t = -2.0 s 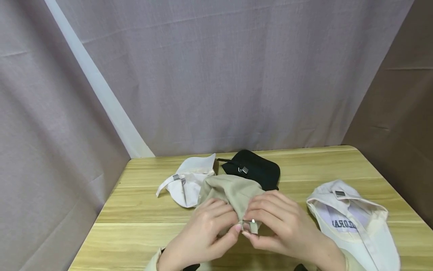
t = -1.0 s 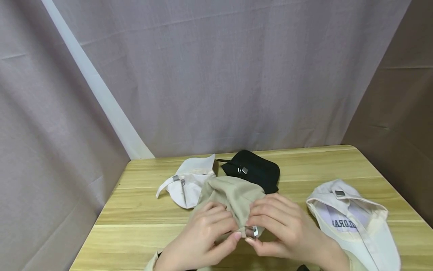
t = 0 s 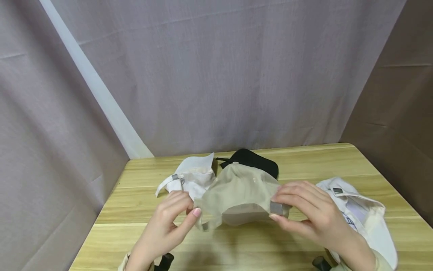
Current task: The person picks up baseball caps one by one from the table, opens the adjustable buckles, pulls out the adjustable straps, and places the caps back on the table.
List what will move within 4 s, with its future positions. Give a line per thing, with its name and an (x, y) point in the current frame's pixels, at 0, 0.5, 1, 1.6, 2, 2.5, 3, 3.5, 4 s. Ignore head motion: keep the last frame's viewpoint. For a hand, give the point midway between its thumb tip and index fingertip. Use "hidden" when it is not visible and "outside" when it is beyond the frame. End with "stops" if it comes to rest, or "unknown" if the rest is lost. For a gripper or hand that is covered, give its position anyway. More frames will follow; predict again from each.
beige baseball cap: (239, 195) (245, 194) (252, 190) (245, 230) (238, 244) (195, 239) (141, 240) (131, 235) (142, 235)
left hand: (203, 213) (221, 202) (231, 198) (223, 213) (220, 225) (180, 220) (131, 219) (119, 217) unknown
right hand: (279, 206) (288, 193) (288, 177) (274, 189) (266, 208) (266, 209) (269, 207) (274, 202) unknown

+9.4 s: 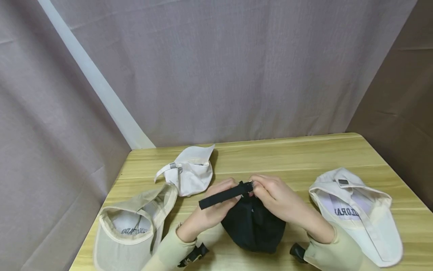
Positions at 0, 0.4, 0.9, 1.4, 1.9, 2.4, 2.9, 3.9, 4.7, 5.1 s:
black baseball cap: (253, 218) (250, 214) (249, 221) (249, 222) (250, 224) (251, 224) (251, 224) (253, 224) (252, 226) (252, 227)
left hand: (249, 194) (243, 188) (242, 193) (240, 193) (241, 194) (241, 194) (235, 192) (244, 201) (244, 208) (244, 212)
right hand: (258, 188) (254, 182) (251, 187) (255, 185) (254, 191) (257, 191) (261, 190) (252, 198) (251, 207) (254, 212)

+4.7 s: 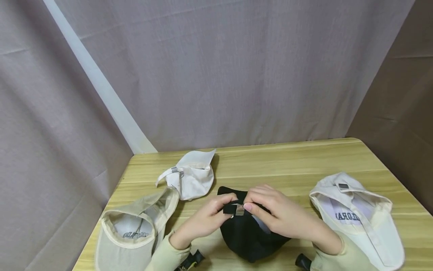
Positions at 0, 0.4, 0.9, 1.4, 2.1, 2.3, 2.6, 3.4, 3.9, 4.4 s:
black baseball cap: (253, 228) (253, 230) (253, 232) (252, 232) (252, 231) (253, 231) (244, 232) (250, 226) (245, 227) (244, 227)
left hand: (245, 211) (244, 215) (248, 222) (240, 223) (240, 220) (239, 222) (218, 212) (233, 218) (235, 245) (231, 249)
right hand: (252, 209) (254, 214) (253, 215) (252, 216) (248, 215) (249, 216) (267, 200) (275, 191) (265, 237) (267, 246)

